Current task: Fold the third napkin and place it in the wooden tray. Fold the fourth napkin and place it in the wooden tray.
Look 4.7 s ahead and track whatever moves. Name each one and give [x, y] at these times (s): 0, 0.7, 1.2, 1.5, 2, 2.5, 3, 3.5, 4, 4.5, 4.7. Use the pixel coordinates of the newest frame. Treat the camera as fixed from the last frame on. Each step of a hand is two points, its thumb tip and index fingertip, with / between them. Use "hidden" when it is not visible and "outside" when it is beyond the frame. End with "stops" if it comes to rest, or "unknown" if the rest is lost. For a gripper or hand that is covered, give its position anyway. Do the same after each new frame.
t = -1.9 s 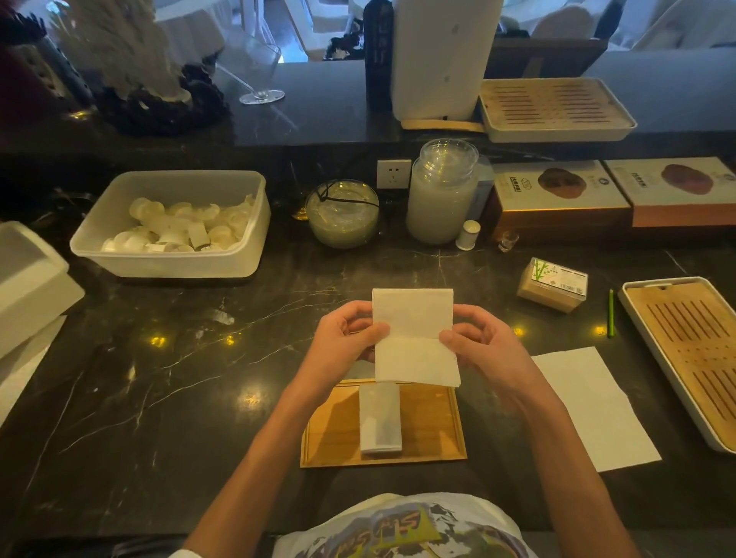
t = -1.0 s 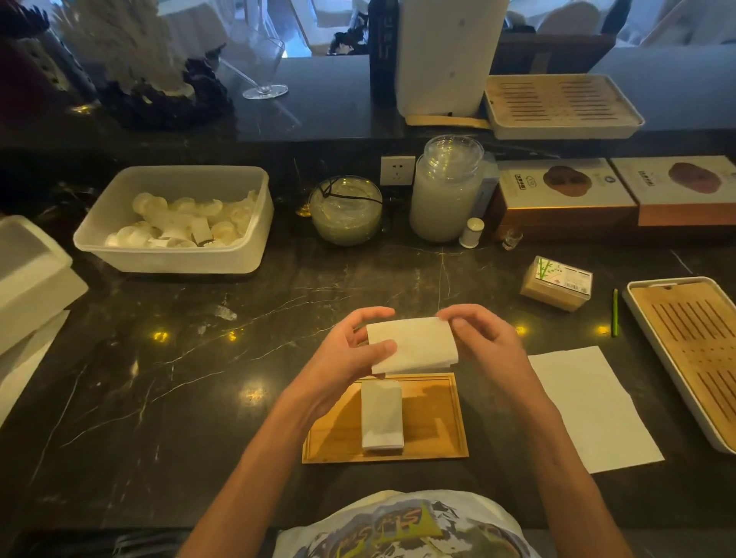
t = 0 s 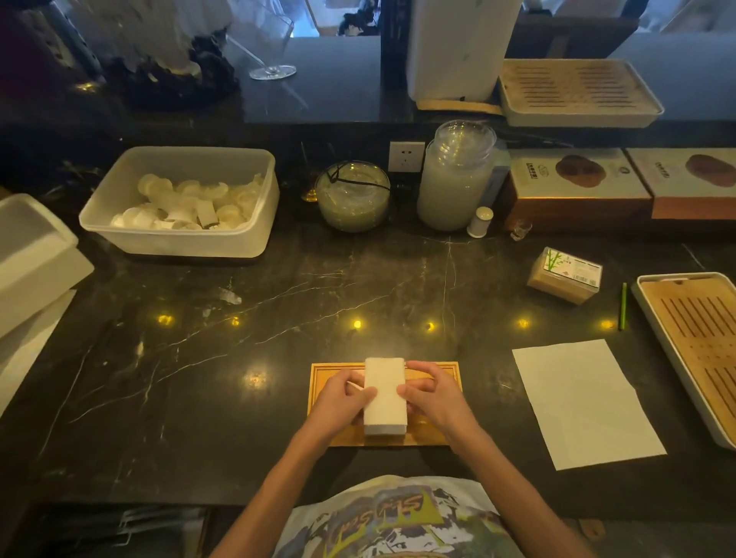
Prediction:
white paper napkin: [588, 403] [588, 403] [588, 403] [588, 403] [588, 403] [588, 403] [588, 403] [588, 403] [595, 400] [546, 362] [495, 361]
left hand: [372, 386]/[369, 385] [364, 390]/[359, 393] [372, 392]/[380, 377] [370, 393]/[373, 375] [368, 393]/[365, 368] [375, 403]/[369, 366] [380, 418]/[374, 372] [450, 353]/[445, 353] [535, 358]/[531, 341] [502, 332]/[522, 354] [476, 340]/[476, 333]
right hand: [398, 387]/[406, 363] [409, 389]/[410, 376] [394, 393]/[398, 374] [390, 406]/[400, 373] [393, 413]/[399, 371] [399, 419]/[400, 369] [395, 420]/[399, 369] [529, 400]/[527, 398] [611, 445]/[624, 455] [554, 398]/[552, 398] [505, 393]/[501, 398]

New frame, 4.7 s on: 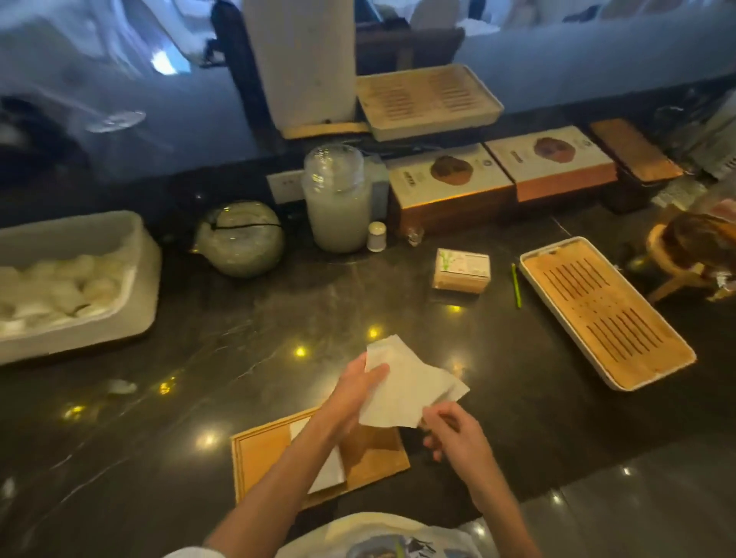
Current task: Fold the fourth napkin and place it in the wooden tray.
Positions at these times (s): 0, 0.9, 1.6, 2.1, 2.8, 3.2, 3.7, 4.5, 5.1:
white paper napkin: [406, 385] [312, 384] [324, 369] [307, 374] [284, 369] [290, 365] [306, 359] [324, 376] [318, 364]
left hand: [389, 365]/[389, 356] [252, 371]/[251, 359] [314, 359]/[325, 342] [285, 354]/[294, 342] [243, 336]/[254, 326] [264, 341]/[272, 326] [269, 350]/[275, 335] [295, 362]/[288, 328] [289, 361]/[280, 337]
right hand: [425, 411]/[423, 417] [362, 346]/[362, 333] [300, 337]/[286, 332] [337, 335]/[333, 333] [329, 375]/[323, 358] [328, 349]/[320, 334] [338, 335]/[335, 316] [357, 303]/[341, 294] [338, 341]/[335, 323]

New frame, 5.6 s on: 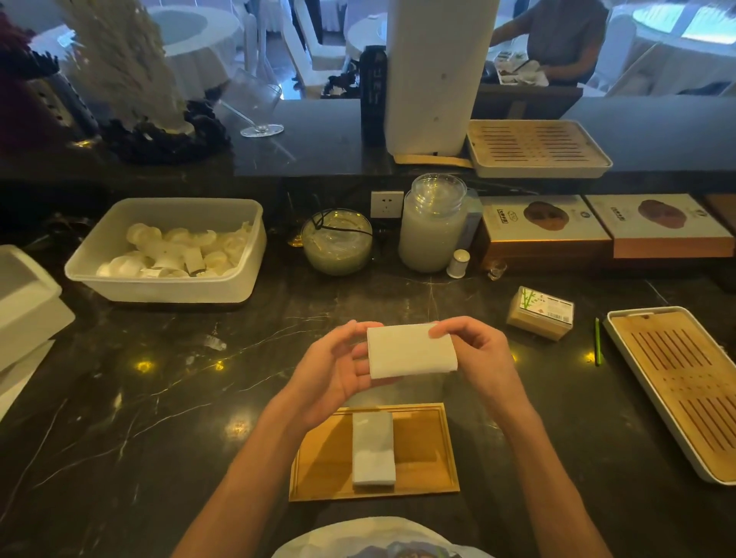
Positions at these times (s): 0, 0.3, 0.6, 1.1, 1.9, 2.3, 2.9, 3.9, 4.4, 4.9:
white paper napkin: [412, 350] [409, 355] [394, 344] [388, 369] [372, 446] stops
left hand: [364, 322]/[386, 326] [388, 347]/[388, 330] [376, 341]/[371, 327] [370, 363]/[376, 368] [354, 448]/[349, 450] [357, 446]/[354, 450] [361, 457]/[374, 427] [362, 466]/[358, 416] [362, 469]/[358, 416] [363, 475]/[357, 414]
right hand: [433, 334]/[428, 334] [433, 339]/[424, 336] [424, 334]/[426, 313] [408, 354]/[412, 331] [390, 444]/[390, 433] [394, 440]/[394, 423] [401, 414]/[379, 420] [390, 461]/[388, 416] [390, 467]/[389, 417] [389, 474]/[389, 417]

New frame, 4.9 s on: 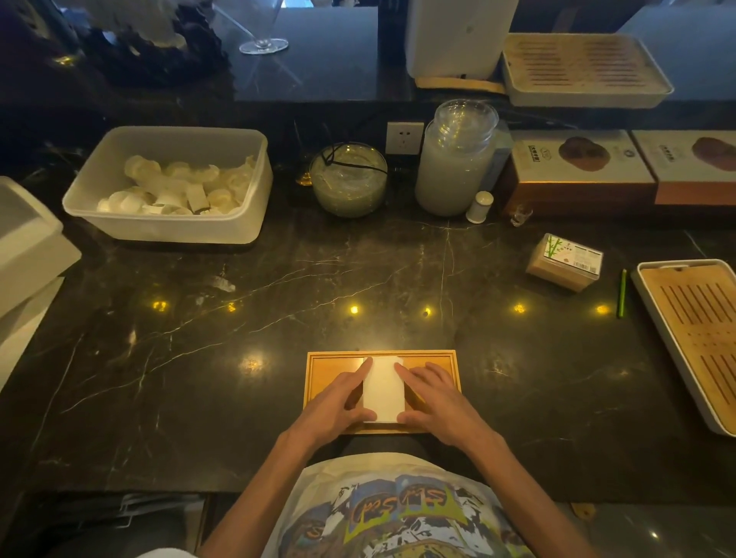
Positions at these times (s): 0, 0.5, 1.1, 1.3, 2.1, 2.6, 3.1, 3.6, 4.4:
white paper napkin: [384, 389] [384, 388] [384, 388] [384, 388] [388, 354] [388, 345] [382, 256] [382, 243] [382, 243]
rectangular wooden tray: [383, 392] [383, 392] [383, 392] [385, 392] [388, 359] [386, 349] [380, 263] [380, 251] [380, 251]
left hand: [373, 414]/[368, 358] [378, 413]/[369, 353] [368, 365]/[358, 352] [331, 369]/[321, 350] [325, 361]/[327, 351] [359, 401]/[348, 361] [365, 307]/[350, 276] [365, 290]/[350, 260] [360, 305]/[346, 268]
right hand: [398, 414]/[400, 361] [396, 416]/[402, 357] [416, 360]/[396, 360] [448, 358]/[437, 361] [459, 343]/[442, 349] [424, 399]/[432, 364] [412, 304]/[420, 277] [408, 293]/[417, 265] [400, 307]/[412, 273]

